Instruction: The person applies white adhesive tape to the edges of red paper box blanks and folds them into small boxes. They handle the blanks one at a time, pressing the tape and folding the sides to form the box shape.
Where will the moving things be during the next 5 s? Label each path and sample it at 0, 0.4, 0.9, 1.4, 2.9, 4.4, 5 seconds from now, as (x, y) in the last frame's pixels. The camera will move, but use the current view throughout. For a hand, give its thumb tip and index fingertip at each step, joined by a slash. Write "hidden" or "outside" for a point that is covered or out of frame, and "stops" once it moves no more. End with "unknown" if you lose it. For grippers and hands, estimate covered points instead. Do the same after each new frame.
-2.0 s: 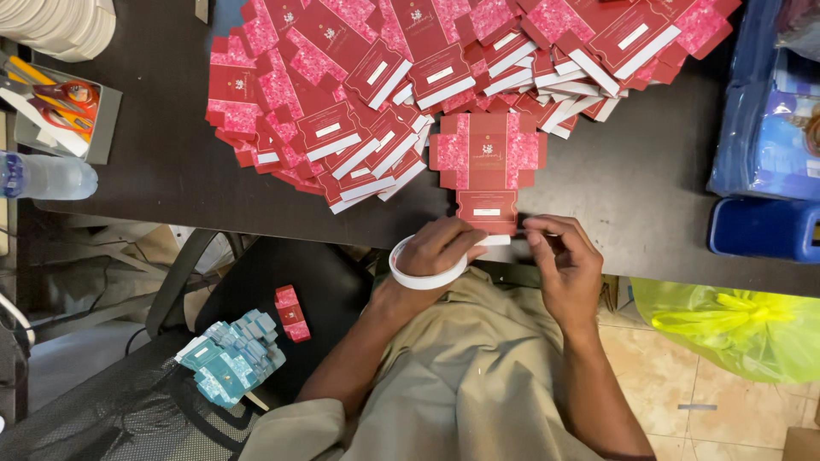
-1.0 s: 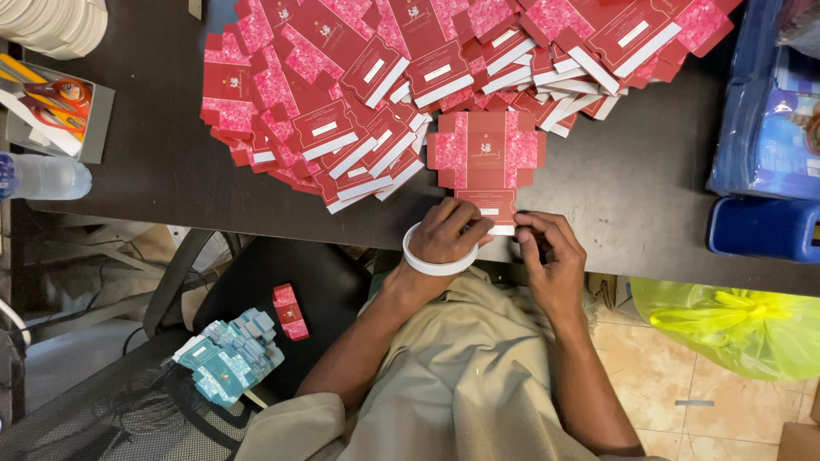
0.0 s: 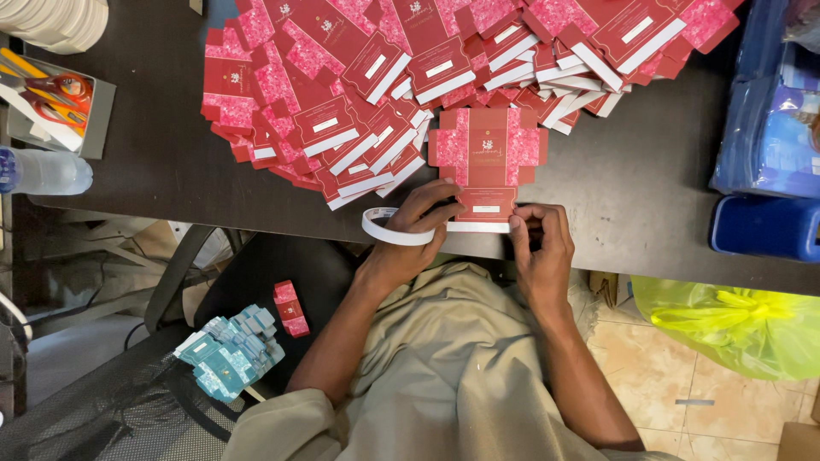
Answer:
white adhesive tape roll: (398, 227) (400, 229) (400, 228) (404, 230) (321, 203) (425, 251) (429, 247)
red paper box blank: (487, 166) (486, 167) (485, 165) (485, 166) (351, 63) stops
left hand: (442, 218)/(465, 210) (443, 219)/(467, 209) (439, 218)/(467, 208) (437, 242)/(474, 211) (368, 177)/(325, 123) (480, 239)/(481, 229) (481, 236)/(484, 230)
right hand: (515, 215)/(521, 215) (506, 215)/(514, 206) (469, 210)/(472, 192) (465, 218)/(477, 194) (491, 223)/(491, 206) (517, 220)/(516, 211) (509, 225)/(509, 211)

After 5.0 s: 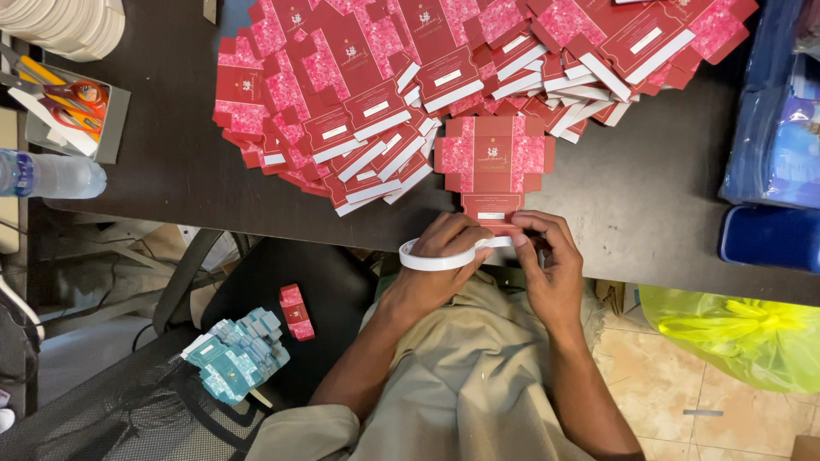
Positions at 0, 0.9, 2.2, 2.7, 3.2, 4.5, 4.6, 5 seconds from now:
white adhesive tape roll: (436, 255) (431, 251) (455, 252) (455, 252) (424, 233) stops
left hand: (488, 244)/(491, 238) (483, 231)/(490, 226) (500, 236)/(502, 231) (498, 240)/(501, 230) (467, 223)/(483, 221) (466, 223)/(477, 223) stops
right hand: (516, 233)/(516, 219) (524, 230)/(515, 221) (533, 230)/(526, 223) (522, 228)/(527, 222) stops

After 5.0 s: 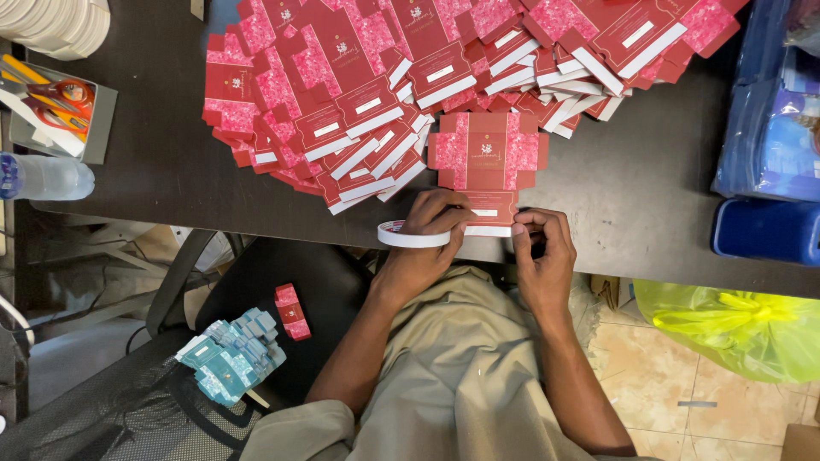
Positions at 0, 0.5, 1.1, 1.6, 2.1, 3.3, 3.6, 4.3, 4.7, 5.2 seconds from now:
white adhesive tape roll: (414, 234) (413, 237) (413, 238) (411, 236) (411, 233) (395, 235) stops
left hand: (461, 222)/(471, 222) (462, 224)/(473, 222) (463, 223)/(473, 221) (458, 221)/(472, 220) (458, 221)/(474, 217) (438, 221)/(460, 215) stops
right hand: (519, 223)/(521, 219) (519, 222)/(519, 219) (519, 222)/(519, 219) (519, 222)/(520, 219) (509, 219)/(521, 220) (507, 219)/(520, 218) (508, 219)/(521, 218) (509, 220)/(521, 219) (504, 221)/(519, 220) (495, 224)/(518, 217)

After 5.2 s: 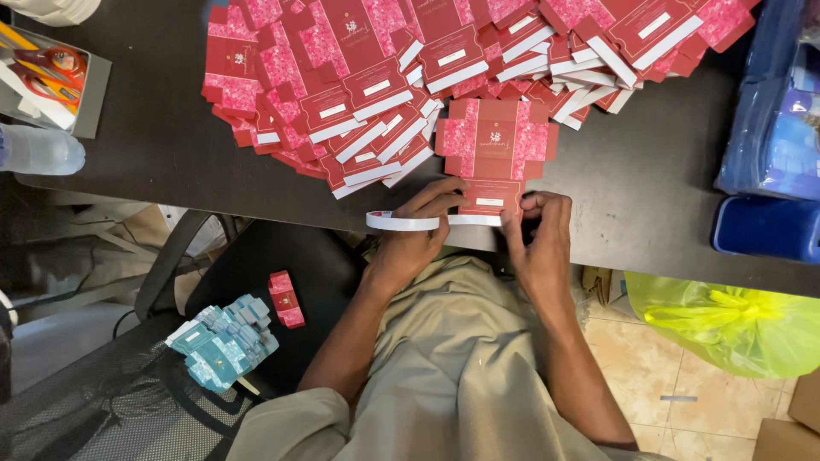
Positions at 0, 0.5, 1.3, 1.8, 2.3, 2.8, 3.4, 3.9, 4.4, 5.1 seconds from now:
white adhesive tape roll: (402, 222) (401, 223) (400, 212) (395, 224) (401, 229) (409, 246) (401, 230) (418, 225) (375, 252) (373, 267)
red paper box blank: (495, 159) (495, 160) (494, 159) (493, 157) (494, 158) (492, 160) (491, 159) (491, 159) (491, 158) (535, 156)
left hand: (441, 210)/(470, 204) (442, 209)/(469, 206) (445, 207)/(470, 202) (444, 209)/(455, 205) (453, 217)/(456, 209) (449, 220)/(452, 221) (452, 217)/(450, 218) (456, 224)/(459, 221) (412, 221)/(432, 216) (423, 237)/(430, 225)
right hand: (503, 213)/(526, 207) (473, 210)/(508, 187) (471, 208)/(494, 184) (485, 206)/(494, 184) (471, 207)/(492, 183) (462, 206)/(491, 185) (460, 207)/(492, 185) (459, 207)/(492, 185) (471, 231)/(495, 187) (607, 198)/(599, 200)

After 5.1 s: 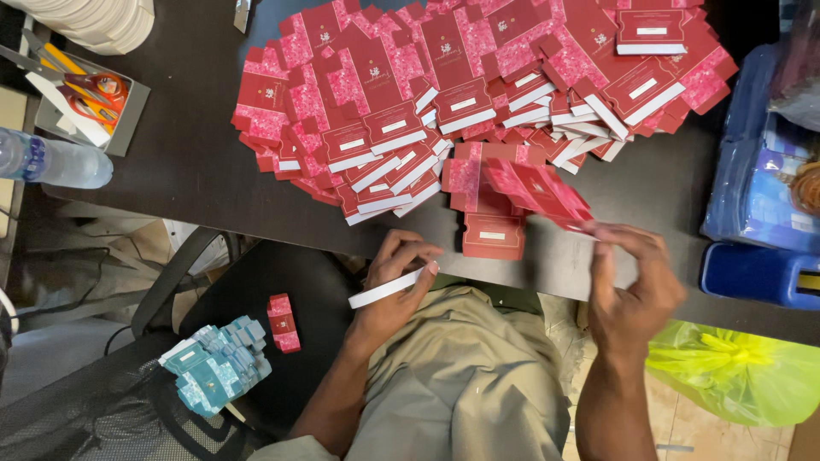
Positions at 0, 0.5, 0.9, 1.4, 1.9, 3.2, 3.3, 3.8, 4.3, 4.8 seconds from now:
white adhesive tape roll: (386, 289) (414, 302) (429, 289) (424, 298) (398, 299) (451, 269) stops
red paper box blank: (541, 195) (689, 215) (527, 155) (519, 151) (508, 136) (387, 33) stops
red paper box blank: (491, 199) (491, 199) (491, 199) (491, 199) (491, 199) (491, 199) (491, 199) (511, 192) stops
left hand: (434, 263)/(441, 253) (471, 286)/(480, 278) (482, 267)/(497, 261) (479, 281)/(491, 277) (450, 277)/(462, 271) (513, 260)/(509, 250) (513, 249)/(511, 241) (505, 255)/(501, 247) stops
right hand: (605, 235)/(598, 237) (817, 275)/outside (555, 229)/(556, 224) (550, 207)/(557, 208) (552, 192)/(573, 169) (546, 259)/(544, 248) (561, 249)/(560, 239) (539, 255)/(531, 249) (535, 255)/(528, 250) (524, 242)/(530, 239)

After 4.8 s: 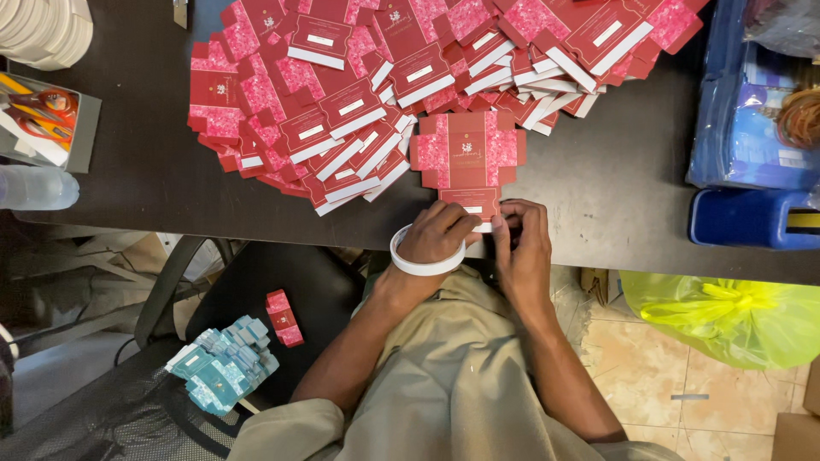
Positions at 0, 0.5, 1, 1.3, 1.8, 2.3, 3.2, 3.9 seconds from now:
white adhesive tape roll: (427, 250) (379, 234) (378, 234) (378, 233) (380, 237) (380, 246) (388, 239) (320, 217)
red paper box blank: (468, 168) (467, 168) (466, 168) (465, 169) (463, 168) (464, 167) (449, 191) (270, 70)
left hand: (482, 235)/(476, 225) (423, 216)/(439, 203) (421, 213)/(439, 202) (421, 212)/(437, 202) (418, 212)/(433, 204) (406, 241)/(434, 203) (432, 229)/(449, 246) (321, 216)/(345, 189)
right hand: (500, 217)/(506, 212) (499, 218)/(507, 213) (494, 218)/(505, 214) (492, 219)/(503, 213) (437, 213)/(456, 184) (436, 213)/(454, 182) (459, 249)/(448, 236) (461, 271)/(447, 256)

